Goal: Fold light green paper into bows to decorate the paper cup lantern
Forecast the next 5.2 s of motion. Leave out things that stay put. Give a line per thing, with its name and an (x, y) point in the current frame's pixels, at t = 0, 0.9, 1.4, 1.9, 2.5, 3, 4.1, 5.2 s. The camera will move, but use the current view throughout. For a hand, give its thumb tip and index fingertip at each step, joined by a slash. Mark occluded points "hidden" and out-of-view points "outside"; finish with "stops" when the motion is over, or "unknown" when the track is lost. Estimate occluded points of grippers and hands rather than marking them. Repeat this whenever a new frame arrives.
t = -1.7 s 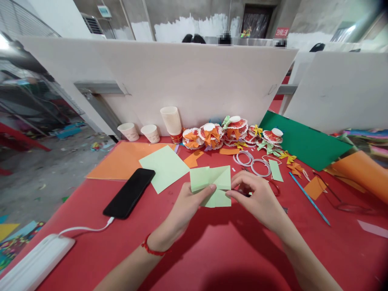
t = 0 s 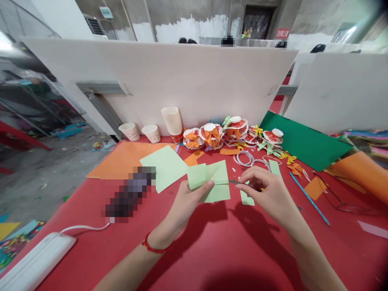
folded light green paper: (210, 180) (212, 182) (214, 185) (214, 185) (207, 179) (209, 187) (199, 183) (205, 190)
small scissors with yellow handle: (246, 185) (245, 187) (243, 190) (243, 191) (250, 187) (246, 198) stops
left hand: (217, 179)/(218, 181) (218, 181)/(220, 182) (220, 183)/(222, 184) (220, 183)/(224, 185) (214, 180)/(212, 178) (217, 190)/(215, 186) (206, 176)/(204, 180) (205, 177)/(199, 189)
right hand: (236, 182)/(241, 187) (233, 185)/(237, 189) (229, 190)/(235, 195) (228, 191)/(237, 196) (234, 180)/(239, 182) (226, 164)/(220, 168) (214, 192)/(211, 192) (219, 196)/(211, 177)

